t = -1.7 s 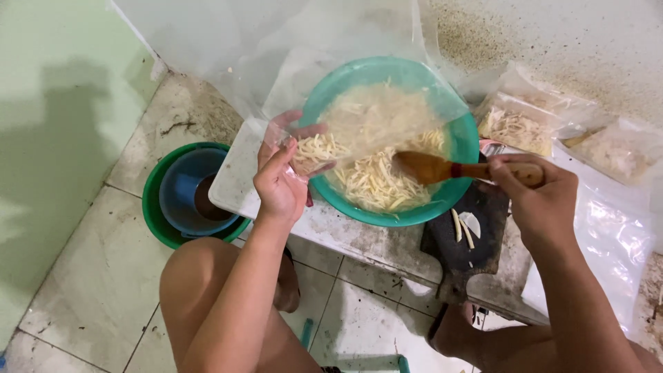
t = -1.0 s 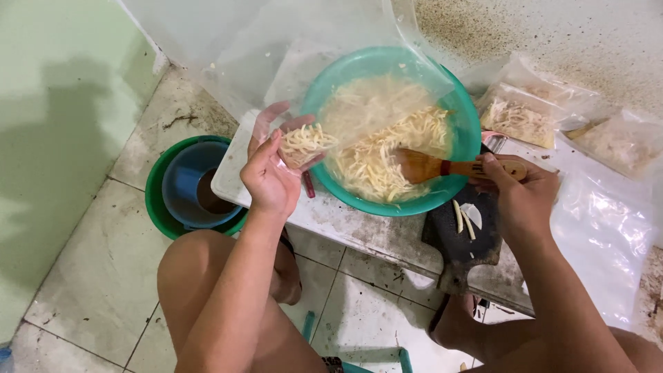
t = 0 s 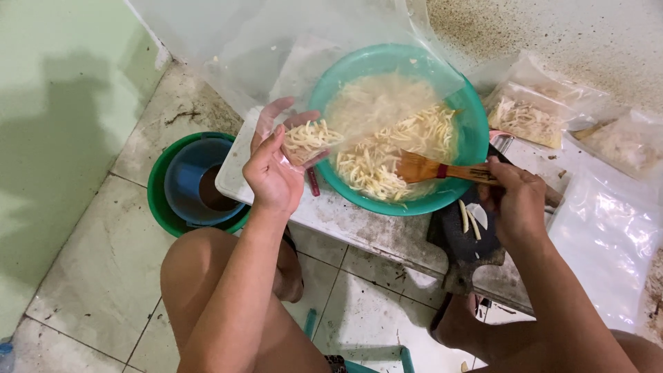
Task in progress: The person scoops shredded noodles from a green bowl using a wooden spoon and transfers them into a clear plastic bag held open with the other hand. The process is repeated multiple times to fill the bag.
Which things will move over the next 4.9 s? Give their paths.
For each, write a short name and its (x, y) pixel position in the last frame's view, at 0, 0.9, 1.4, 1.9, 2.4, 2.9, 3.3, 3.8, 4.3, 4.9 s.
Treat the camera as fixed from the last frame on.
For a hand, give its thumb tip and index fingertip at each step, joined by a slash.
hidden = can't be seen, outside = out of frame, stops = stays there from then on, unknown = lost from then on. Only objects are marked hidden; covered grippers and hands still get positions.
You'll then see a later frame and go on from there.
wooden spoon: (451, 171) (442, 173) (449, 162) (429, 176) (439, 172) (420, 180) (430, 178) (451, 161) (449, 180) (446, 186)
spoonful of shredded noodles: hidden hidden hidden hidden hidden hidden (362, 167) (388, 150) (383, 189) (378, 192)
left hand: (278, 131)/(288, 98) (279, 133)/(288, 99) (278, 132)/(287, 99) (280, 134)/(290, 100) (279, 134)/(289, 99) (288, 140)/(292, 100) (289, 154)/(289, 99) stops
right hand: (499, 160)/(485, 171) (494, 159)/(481, 165) (512, 150)/(499, 163) (477, 165)/(464, 173) (496, 161)/(483, 175) (473, 172)/(459, 189) (485, 173)/(473, 182) (516, 158)/(501, 167) (506, 167)/(498, 170) (495, 182)/(487, 175)

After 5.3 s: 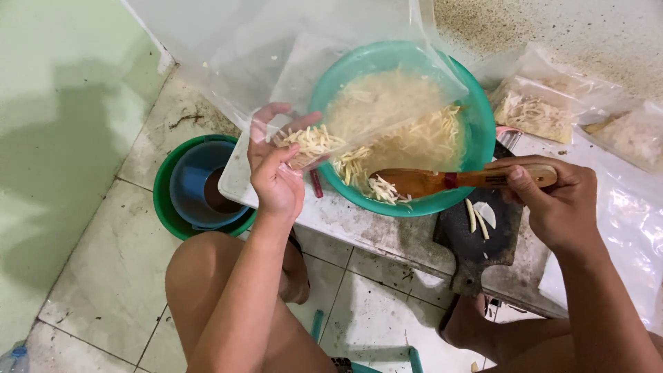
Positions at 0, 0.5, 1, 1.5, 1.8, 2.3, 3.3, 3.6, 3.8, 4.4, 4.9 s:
wooden spoon: (456, 180) (450, 181) (445, 181) (452, 183) (479, 161) (507, 152) (517, 168) (522, 159) stops
clear plastic bag with noodles: (321, 78) (322, 78) (323, 72) (365, 43) (386, 49) (323, 91) (347, 143) (353, 134) (352, 125) (351, 125) (355, 132)
spoonful of shredded noodles: (383, 190) (381, 191) (377, 190) (384, 179) (410, 153) (438, 136) (450, 136) (453, 136) (451, 137) (456, 130) (455, 137)
left hand: (292, 152)/(284, 106) (289, 146)/(281, 106) (280, 126)/(285, 99) (339, 97)/(333, 56) (317, 84)/(326, 55) (259, 118)/(274, 102) (279, 165)/(301, 151) (282, 167)/(304, 150) (277, 166)/(300, 144) (287, 164)/(307, 147) (292, 174)/(309, 153)
right hand: (510, 173)/(501, 167) (504, 171)/(496, 167) (501, 172)/(490, 170) (511, 177)/(492, 176) (544, 159)/(522, 160) (572, 164)/(547, 160) (588, 191)/(567, 188) (594, 176)/(575, 172) (590, 178)/(573, 176) (583, 179)/(565, 174) (579, 177)/(562, 179)

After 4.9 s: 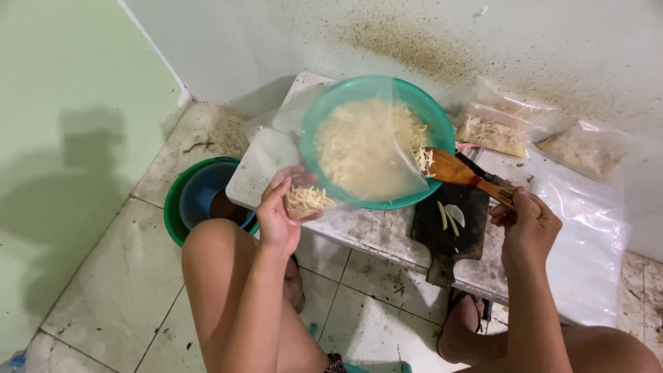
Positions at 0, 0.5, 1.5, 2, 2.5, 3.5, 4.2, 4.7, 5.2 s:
wooden spoon: (474, 180) (468, 175) (478, 165) (485, 171) (485, 171) (493, 157) (419, 191) (432, 198) (435, 204)
clear plastic bag with noodles: (337, 151) (329, 161) (331, 151) (334, 153) (333, 153) (339, 155) (372, 158) (386, 165) (393, 173)
spoonful of shredded noodles: (424, 161) (417, 157) (425, 143) (434, 152) (433, 153) (424, 134) (338, 192) (347, 197) (350, 201)
left hand: (285, 183)/(300, 167) (279, 187)/(290, 174) (290, 184)/(294, 170) (294, 183)/(298, 171) (294, 183)/(299, 171) (298, 184)/(303, 169) (312, 188)/(326, 169) (324, 189)/(340, 172) (336, 204)/(340, 178)
right hand: (522, 191)/(511, 194) (517, 187)/(506, 188) (530, 175)/(521, 179) (537, 180)/(528, 184) (536, 180)/(525, 184) (560, 170)/(546, 172) (467, 188)/(465, 180) (481, 196)/(479, 186) (482, 205)/(485, 191)

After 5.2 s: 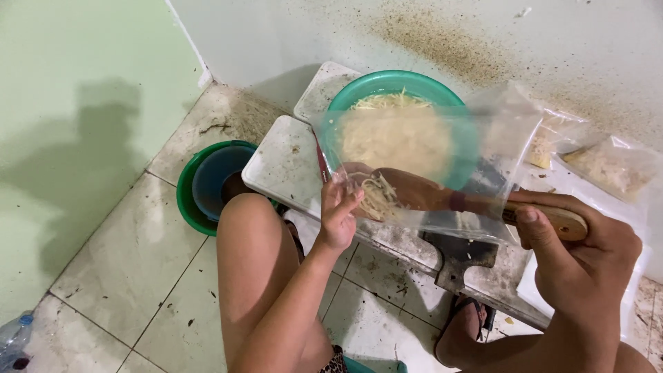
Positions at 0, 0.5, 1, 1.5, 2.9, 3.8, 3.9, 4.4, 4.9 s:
wooden spoon: (466, 203) (471, 202) (472, 194) (462, 205) (483, 195) (485, 196) (488, 195) (464, 199) (454, 198)
clear plastic bag with noodles: (423, 169) (422, 167) (439, 179) (431, 184) (416, 171) (409, 161) (408, 159) (409, 161) (415, 168)
left hand: (361, 195)/(366, 169) (358, 196)/(357, 171) (361, 196)/(365, 167) (355, 186)/(375, 172) (349, 186)/(364, 168) (347, 185)/(362, 165) (345, 183)/(361, 164) (332, 178)/(359, 164) (336, 179)/(362, 164)
right hand: (517, 209)/(522, 195) (525, 210)/(525, 197) (526, 209)/(528, 196) (516, 221)/(520, 208) (558, 210)/(540, 200) (550, 209)/(537, 194) (555, 208)/(543, 194) (519, 213)/(508, 199) (516, 210)/(508, 194)

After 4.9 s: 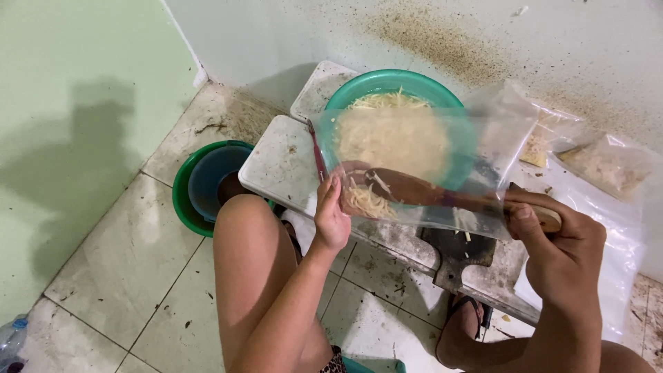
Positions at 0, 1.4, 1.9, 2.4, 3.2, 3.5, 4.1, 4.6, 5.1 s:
wooden spoon: (456, 199) (483, 204) (467, 204) (482, 197) (512, 217) (483, 207) (465, 205) (555, 174) (476, 133)
clear plastic bag with noodles: (416, 169) (414, 166) (419, 171) (418, 169) (416, 168) (415, 169) (420, 175) (382, 149) (341, 60)
left hand: (337, 179)/(363, 164) (341, 181)/(364, 163) (347, 187)/(364, 168) (347, 186)/(364, 164) (345, 186)/(359, 165) (352, 187)/(359, 164) (352, 190)/(360, 165) (323, 171)/(329, 156) (294, 104)/(312, 85)
right hand: (517, 211)/(509, 195) (545, 213)/(535, 200) (526, 220)/(520, 203) (546, 206)/(533, 196) (588, 223)/(568, 214) (539, 212)/(527, 203) (528, 214)/(518, 203) (657, 203)/(626, 197) (502, 138)/(503, 132)

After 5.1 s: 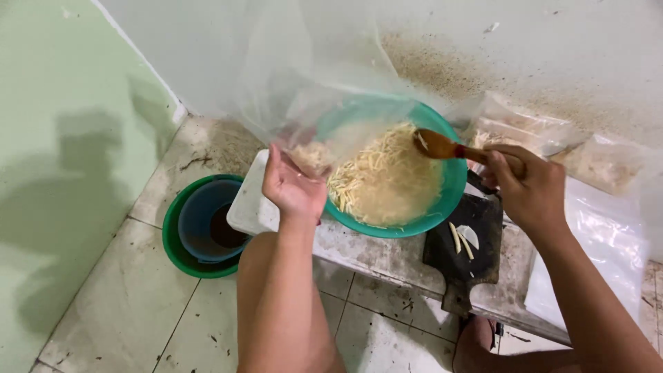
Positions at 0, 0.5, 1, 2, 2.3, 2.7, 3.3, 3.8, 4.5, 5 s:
wooden spoon: (464, 152) (426, 133) (415, 185) (418, 195) (418, 179) (388, 193) (437, 204) (442, 194) (447, 182) (440, 199)
clear plastic bag with noodles: (316, 98) (302, 96) (311, 100) (314, 110) (325, 109) (326, 111) (326, 110) (327, 114) (341, 120) (350, 122)
left hand: (273, 149)/(290, 127) (270, 151)/(284, 132) (269, 150)/(284, 133) (262, 155)/(282, 131) (268, 155)/(285, 137) (265, 155)/(277, 134) (267, 154)/(284, 138) (268, 153)/(286, 136) (277, 156)/(294, 139) (282, 158)/(300, 140)
right hand: (492, 157)/(492, 149) (451, 142)/(451, 136) (442, 188)/(446, 195) (447, 194)/(446, 188) (449, 175)/(450, 180) (412, 196)/(413, 196) (469, 208)/(468, 203) (466, 199)/(476, 189) (475, 182)/(472, 183) (467, 199)/(468, 189)

